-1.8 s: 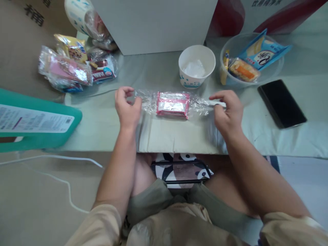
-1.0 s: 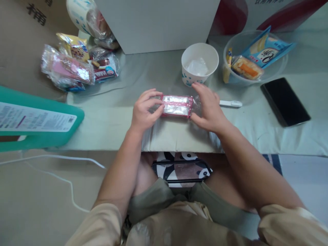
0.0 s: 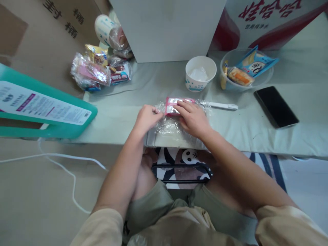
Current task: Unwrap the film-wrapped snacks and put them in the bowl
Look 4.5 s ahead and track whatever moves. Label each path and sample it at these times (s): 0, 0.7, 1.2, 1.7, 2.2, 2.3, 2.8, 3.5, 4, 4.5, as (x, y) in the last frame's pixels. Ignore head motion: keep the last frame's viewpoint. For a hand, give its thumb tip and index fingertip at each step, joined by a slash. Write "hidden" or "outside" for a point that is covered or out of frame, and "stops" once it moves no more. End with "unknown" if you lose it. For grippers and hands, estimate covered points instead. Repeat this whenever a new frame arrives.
pink snack packets: (177, 107) (196, 102) (245, 61) (247, 69) stops
clear plastic film: (169, 124) (180, 115) (181, 107) (183, 108) (171, 117) (175, 118) (171, 111) (170, 100) (168, 112) (168, 97)
left hand: (165, 113)/(158, 116) (155, 93)/(152, 97) (161, 93)/(159, 95) (163, 95)/(158, 98) (155, 96)/(149, 90) (166, 109)/(162, 93) (157, 90)/(154, 94) (170, 132)/(176, 118) (140, 97)/(139, 101) (141, 89)/(142, 97)
right hand: (181, 118)/(172, 108) (195, 110)/(196, 94) (235, 69)/(249, 47) (220, 89)/(214, 81) (194, 114)/(192, 95) (195, 108)/(198, 85) (197, 114)/(192, 96) (191, 118)/(191, 121) (203, 147)/(188, 110) (200, 103)/(195, 112)

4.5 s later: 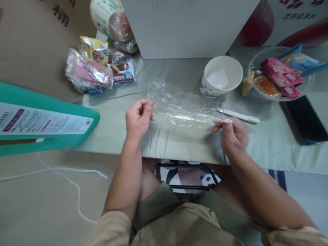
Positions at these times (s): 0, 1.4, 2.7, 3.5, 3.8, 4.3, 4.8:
clear plastic film: (184, 109) (188, 117) (196, 143) (198, 115) (197, 117) (189, 127) (191, 126)
left hand: (153, 100)/(153, 106) (162, 109)/(157, 102) (183, 134)/(181, 107) (183, 119)/(186, 116) (181, 121)/(187, 123) (176, 107)/(177, 117) (190, 123)/(186, 108)
right hand: (224, 119)/(215, 127) (221, 116)/(215, 122) (195, 136)/(195, 135) (205, 121)/(200, 122) (206, 121)/(200, 118) (212, 124)/(203, 125) (200, 118)/(217, 91)

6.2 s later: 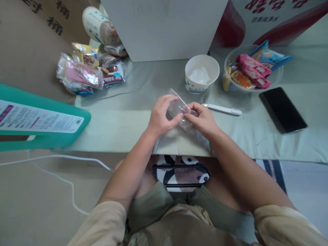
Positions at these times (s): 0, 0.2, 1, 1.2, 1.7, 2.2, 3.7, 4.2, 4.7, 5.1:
clear plastic film: (179, 109) (182, 112) (206, 83) (211, 76) hidden hidden hidden hidden hidden hidden
white utility knife: (222, 109) (222, 109) (222, 109) (222, 109) (222, 109) hidden (191, 105) (207, 108) (223, 114) (223, 114)
blue and white cookie packet: (113, 74) (113, 74) (113, 74) (113, 74) (113, 74) (115, 78) (181, 101) (168, 95) (174, 110) (179, 113)
clear plastic film: (120, 68) (120, 68) (120, 68) (120, 68) (120, 68) (116, 73) (182, 112) (175, 102) (178, 114) (169, 113)
left hand: (178, 114)/(177, 104) (185, 114)/(183, 103) (211, 68)/(209, 69) (209, 59)/(210, 67) (151, 105)/(148, 121) (116, 91)/(124, 109) (181, 104)/(177, 96) (164, 96)/(160, 96) (172, 110)/(168, 108) (155, 96)/(153, 104)
right hand: (184, 116)/(188, 115) (186, 115)/(188, 113) (202, 99)/(201, 105) (201, 99)/(200, 103) (169, 112)/(171, 110) (124, 89)/(118, 76) (193, 115)/(191, 118) (209, 113)/(208, 113) (188, 119)/(191, 107) (196, 115)/(195, 112)

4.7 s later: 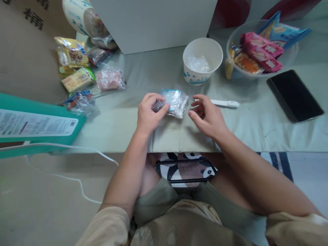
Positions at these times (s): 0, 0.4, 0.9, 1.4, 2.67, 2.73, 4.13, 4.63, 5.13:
blue and white cookie packet: (172, 104) (177, 108) (173, 106) (172, 103) (167, 112) (168, 110) (276, 20) (275, 25) (275, 25)
clear plastic film: (177, 108) (166, 108) (184, 107) (183, 103) (161, 108) (158, 111) (176, 116) stops
light blue snack bag: (288, 36) (288, 36) (288, 36) (288, 36) (288, 36) (288, 36) hidden (306, 46) (299, 44)
left hand: (169, 104)/(165, 103) (149, 90)/(148, 99) (153, 97)/(146, 96) (156, 103)/(153, 97) (153, 108)/(149, 109) (149, 104)/(146, 106) (147, 96)/(146, 96) stops
right hand: (188, 113)/(190, 100) (196, 108)/(194, 105) (195, 113)/(193, 104) (195, 111)/(191, 104) (175, 116)/(162, 101) (174, 116)/(162, 100) (264, 32)/(270, 17) (320, 48)/(317, 33) (286, 57)/(306, 20)

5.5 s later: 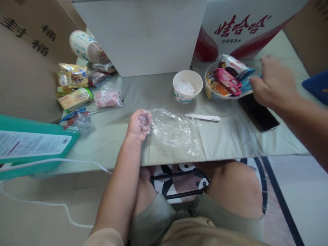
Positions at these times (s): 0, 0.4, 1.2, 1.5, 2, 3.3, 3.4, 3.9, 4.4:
blue and white cookie packet: (235, 66) (224, 64) (232, 68) stops
clear plastic film: (171, 128) (171, 128) (170, 136) (173, 129) (168, 117) (173, 114) (171, 114) (172, 118) (174, 127)
left hand: (145, 112)/(144, 114) (145, 108)/(143, 114) (151, 130)/(146, 111) (145, 114)/(142, 112) (126, 101)/(127, 112) (140, 118)/(137, 111) (140, 116)/(138, 113) (137, 115)/(129, 121) (145, 129)/(136, 119)
right hand: (244, 81)/(251, 62) (229, 75)/(224, 63) (190, 112)/(187, 112) (198, 119)/(208, 98) (200, 106)/(202, 112) (213, 110)/(209, 107) (204, 114)/(204, 103) (201, 117)/(205, 119) (200, 113)/(204, 105)

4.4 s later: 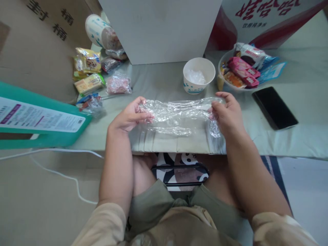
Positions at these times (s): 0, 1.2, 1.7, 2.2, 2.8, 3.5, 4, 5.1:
clear plastic film: (179, 116) (180, 113) (179, 121) (177, 113) (177, 117) (184, 104) (179, 103) (205, 71)
left hand: (151, 115)/(143, 104) (172, 111)/(173, 104) (162, 99)/(168, 111) (169, 109)/(163, 107) (173, 116)/(175, 112) (159, 106)/(157, 100) (179, 107)/(175, 104) unknown
right hand: (209, 103)/(213, 96) (187, 107)/(185, 102) (192, 111)/(188, 115) (182, 120)/(186, 106) (183, 115)/(185, 113) (191, 109)/(196, 108) (198, 104)/(192, 106) (204, 94)/(203, 98)

